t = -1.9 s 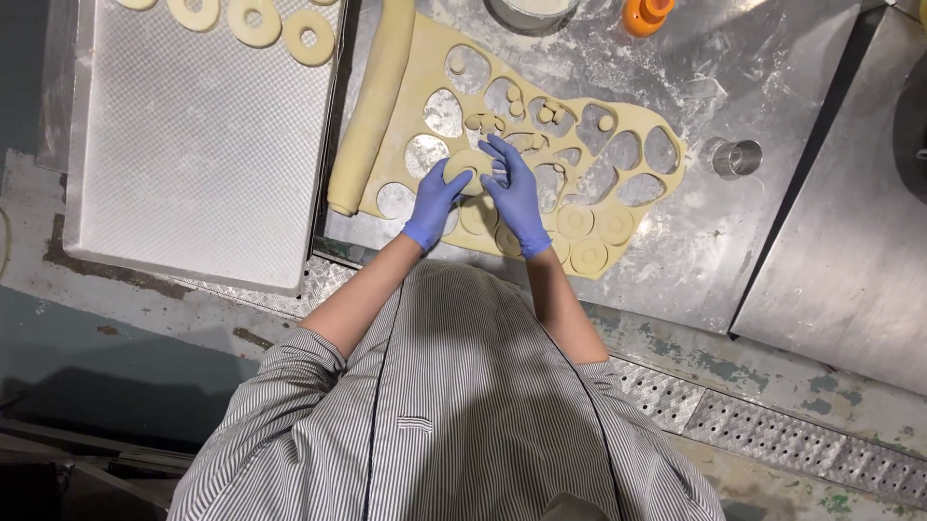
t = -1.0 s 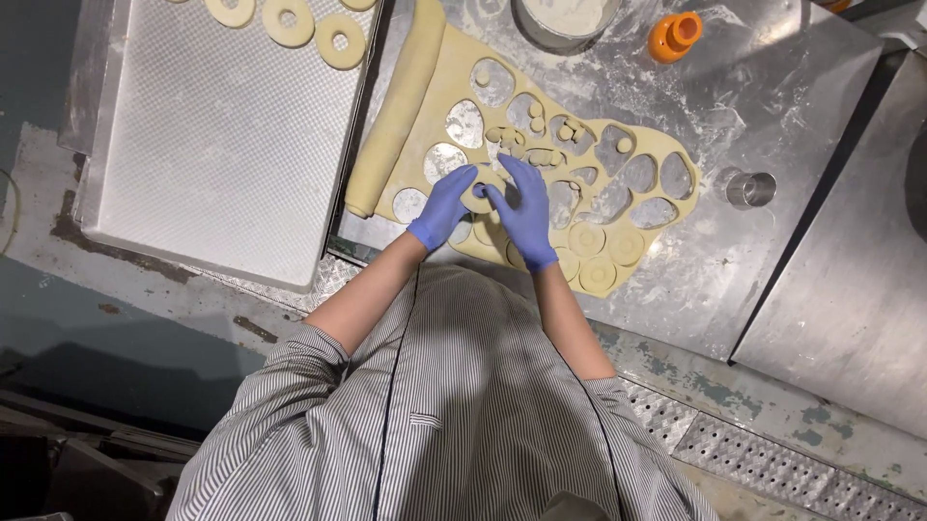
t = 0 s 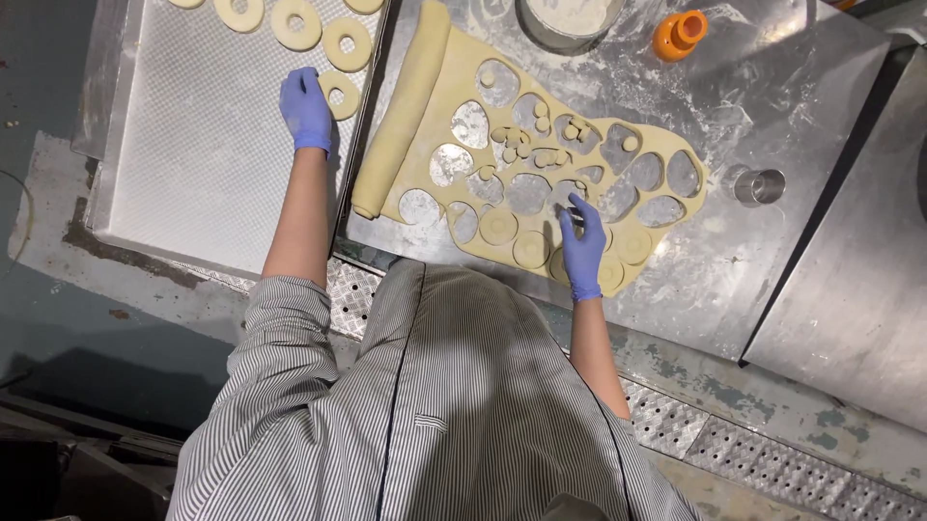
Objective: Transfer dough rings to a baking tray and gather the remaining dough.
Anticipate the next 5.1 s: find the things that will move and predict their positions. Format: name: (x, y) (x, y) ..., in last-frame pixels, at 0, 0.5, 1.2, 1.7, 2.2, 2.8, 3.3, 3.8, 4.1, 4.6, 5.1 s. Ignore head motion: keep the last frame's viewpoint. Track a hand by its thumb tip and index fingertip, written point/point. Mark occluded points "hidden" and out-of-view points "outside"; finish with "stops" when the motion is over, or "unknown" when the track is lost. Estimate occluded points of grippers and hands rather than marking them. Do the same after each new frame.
raw dough ring: (498, 226) (498, 226) (500, 225) (509, 200) (460, 168) (287, 81) stops
raw dough ring: (530, 249) (530, 249) (530, 249) (530, 249) (530, 249) (530, 249) (530, 249) (530, 249) (536, 257) (526, 210) (481, 178)
left hand: (306, 70)/(309, 71) (494, 197)/(496, 195) (498, 227)/(484, 211) (505, 194)/(515, 186) (444, 147)/(462, 148) (258, 56)/(273, 67) (538, 232)/(538, 220) (538, 228)/(535, 227) (525, 261)/(531, 242) (523, 211)/(532, 205) (463, 166)/(487, 168)
right hand: (563, 214)/(572, 195) (528, 226)/(531, 209) (503, 232)/(516, 219) (522, 207)/(528, 193) (541, 182)/(549, 180) (586, 220)/(595, 212) (561, 244)/(556, 239) (557, 256)/(555, 250) (537, 262)/(547, 250) (538, 217)/(546, 206) (528, 190)/(539, 183)

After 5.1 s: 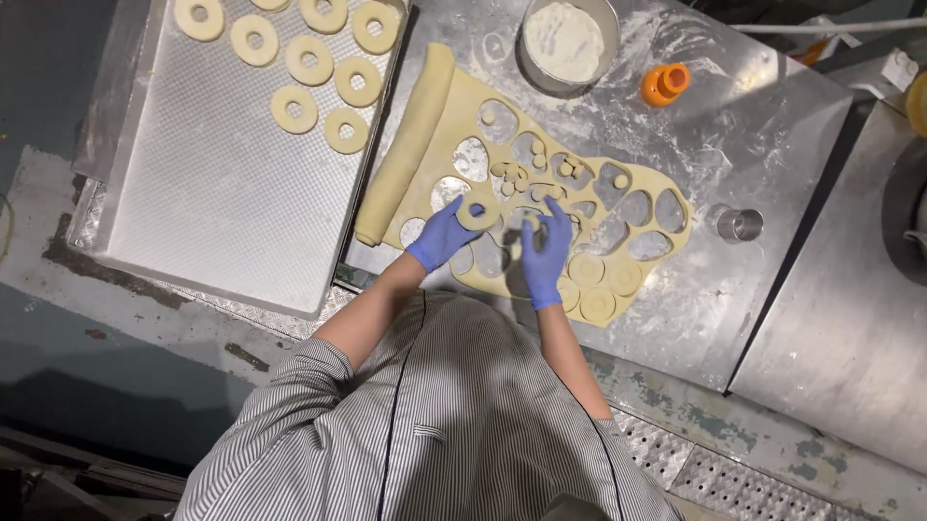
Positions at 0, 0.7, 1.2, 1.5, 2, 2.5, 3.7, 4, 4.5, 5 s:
raw dough ring: (478, 210) (247, 100) stops
raw dough ring: (623, 275) (623, 275) (623, 275) (623, 275) (623, 275) (630, 276) (538, 224) (479, 199) (201, 78) (197, 70)
left hand: (462, 198)/(484, 201) (213, 70)/(227, 80) (313, 93)/(313, 80) (501, 190)/(509, 182) (522, 217)/(534, 210) (514, 198)/(524, 193) (526, 214)/(539, 210) (459, 186)/(481, 185) (181, 69)/(176, 58) (164, 63)/(165, 70)
right hand: (525, 224)/(535, 217) (548, 247)/(561, 237) (644, 294)/(649, 294) (632, 287)/(636, 288) (649, 269)/(665, 267) (622, 266)/(633, 269) (530, 235)/(547, 224) (581, 230)/(599, 221) (577, 236)/(593, 224) (600, 247)/(617, 236)

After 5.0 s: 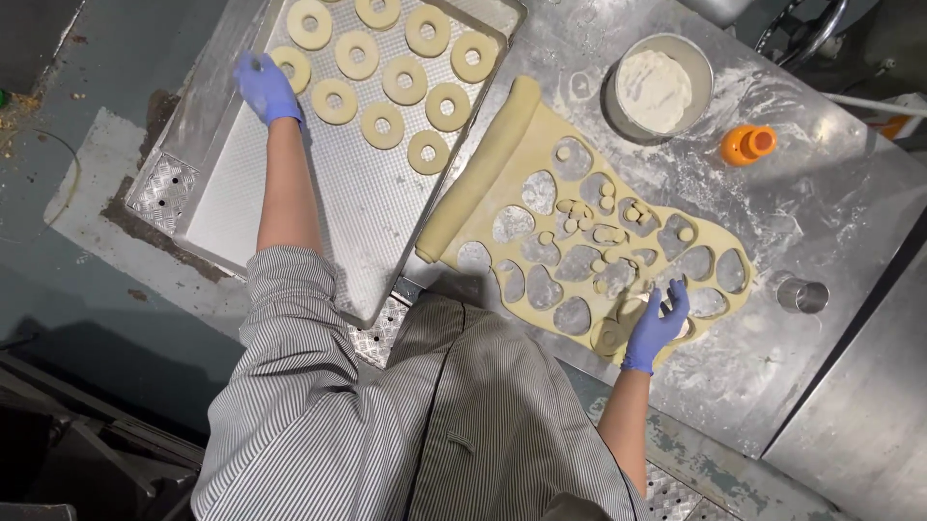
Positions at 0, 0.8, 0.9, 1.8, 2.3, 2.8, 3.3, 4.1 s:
raw dough ring: (635, 310) (635, 310) (635, 310) (617, 281) (587, 263) (421, 180) (406, 182) (409, 185)
left hand: (261, 53)/(260, 59) (609, 263)/(619, 257) (608, 268)/(620, 263) (609, 273)/(614, 259) (584, 249)/(595, 245) (402, 159)/(416, 159) (380, 150)/(386, 162) (399, 159)/(385, 151)
right hand: (655, 291)/(674, 283) (677, 338)/(683, 333) (661, 324)/(664, 317) (629, 285)/(636, 271) (585, 271)/(605, 269) (644, 283)/(656, 278) (639, 286)/(649, 279) (656, 305)/(667, 300)

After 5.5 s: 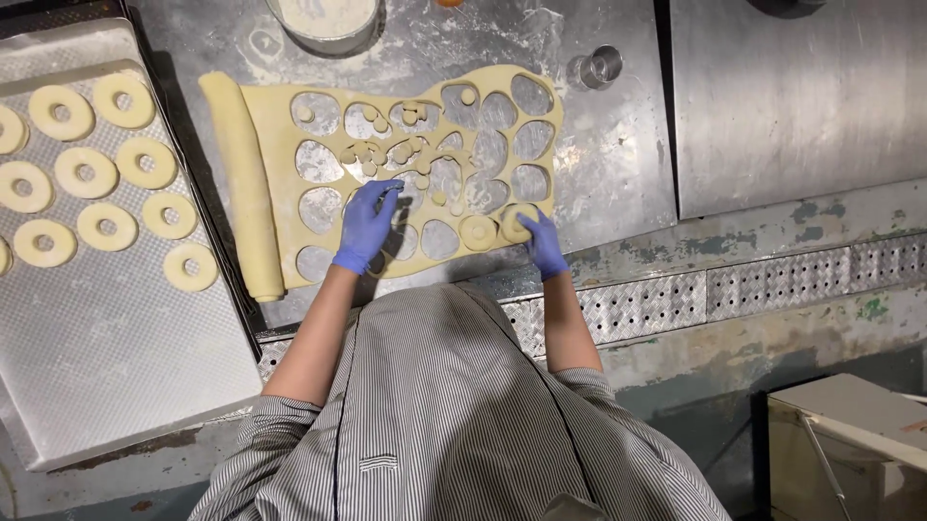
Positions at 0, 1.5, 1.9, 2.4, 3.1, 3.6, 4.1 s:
raw dough ring: (519, 221) (119, 269) (139, 269) stops
left hand: (393, 193)/(397, 184) (77, 277)/(90, 265) (96, 262)/(109, 267) (148, 209)/(141, 201) (418, 187)/(420, 177) (390, 189)/(395, 179) (387, 185)/(393, 174)
right hand: (521, 224)/(524, 210) (455, 170)/(460, 153) (461, 173)/(465, 157) (499, 172)/(498, 163) (485, 221)/(497, 209) (476, 220)/(494, 219) (468, 222)/(476, 220)

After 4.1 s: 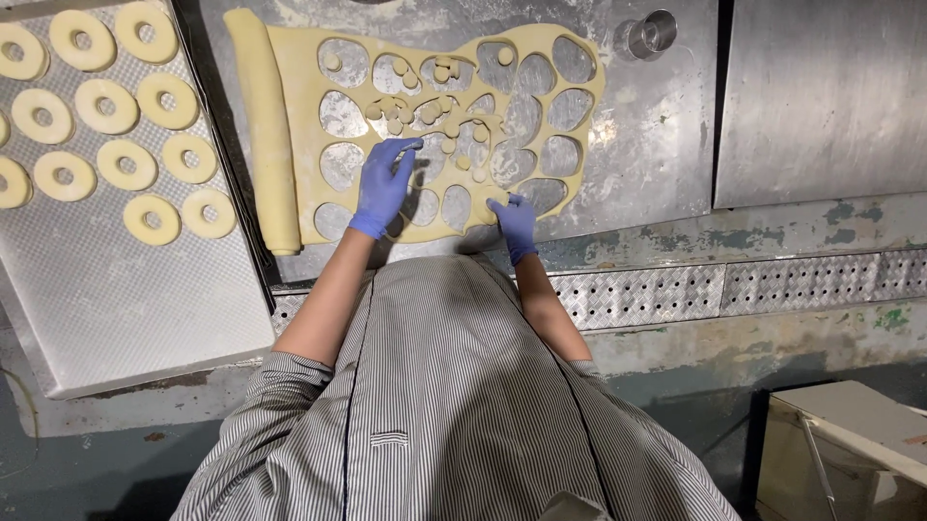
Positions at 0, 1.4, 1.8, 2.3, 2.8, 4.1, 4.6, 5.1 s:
raw dough ring: (494, 204) (447, 163) (406, 159) (92, 219) (89, 230) stops
dough sheet with cut-out holes: (443, 127) (443, 127) (443, 127) (443, 127) (443, 127) (460, 139) (457, 124) (472, 121)
left hand: (411, 154)/(418, 143) (440, 157)/(450, 146) (384, 149)/(403, 137) (103, 214)/(68, 207) (89, 224)/(55, 221) (317, 86)/(317, 50) (315, 63)/(311, 54) (314, 147)/(316, 152)
right hand: (489, 199)/(497, 197) (462, 169)/(465, 135) (406, 171)/(418, 158) (468, 162)/(476, 146) (461, 150)/(467, 137) (337, 81)/(341, 73) (366, 142)/(362, 133) (329, 175)/(335, 173)

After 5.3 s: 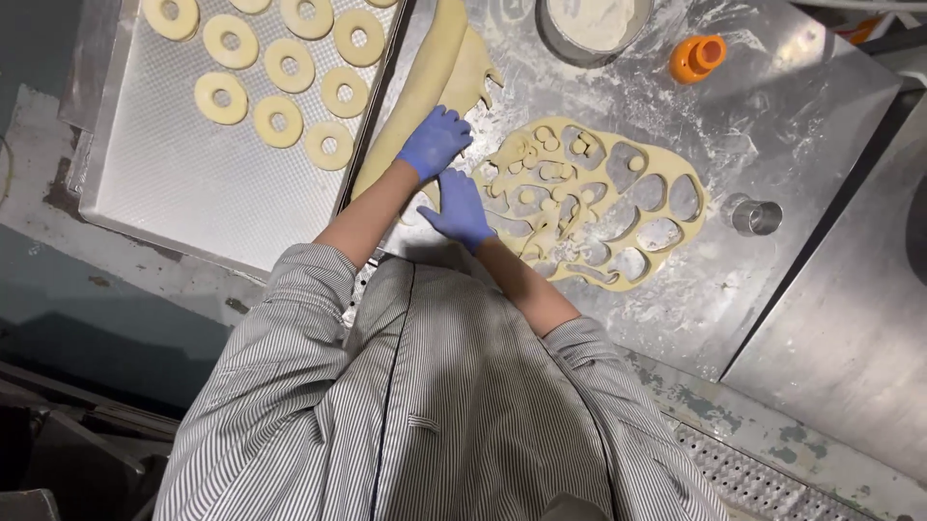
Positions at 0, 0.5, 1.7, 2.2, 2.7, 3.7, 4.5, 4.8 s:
dough sheet with cut-out holes: (579, 200) (583, 202) (597, 196) (608, 188) (594, 187) (591, 198) (586, 190) (583, 185)
left hand: (456, 139)/(464, 135) (441, 181)/(442, 172) (505, 194)/(542, 114) (565, 200)/(606, 147) (578, 224)/(590, 145) (585, 170)/(594, 166) (580, 183)/(598, 179) (549, 166)/(562, 161)
right hand: (421, 206)/(437, 180) (451, 218)/(454, 214) (632, 276)/(683, 247) (579, 196)/(580, 185) (625, 146)/(664, 127) (613, 193)/(627, 181) (598, 207)/(600, 209) (587, 184)/(604, 163)

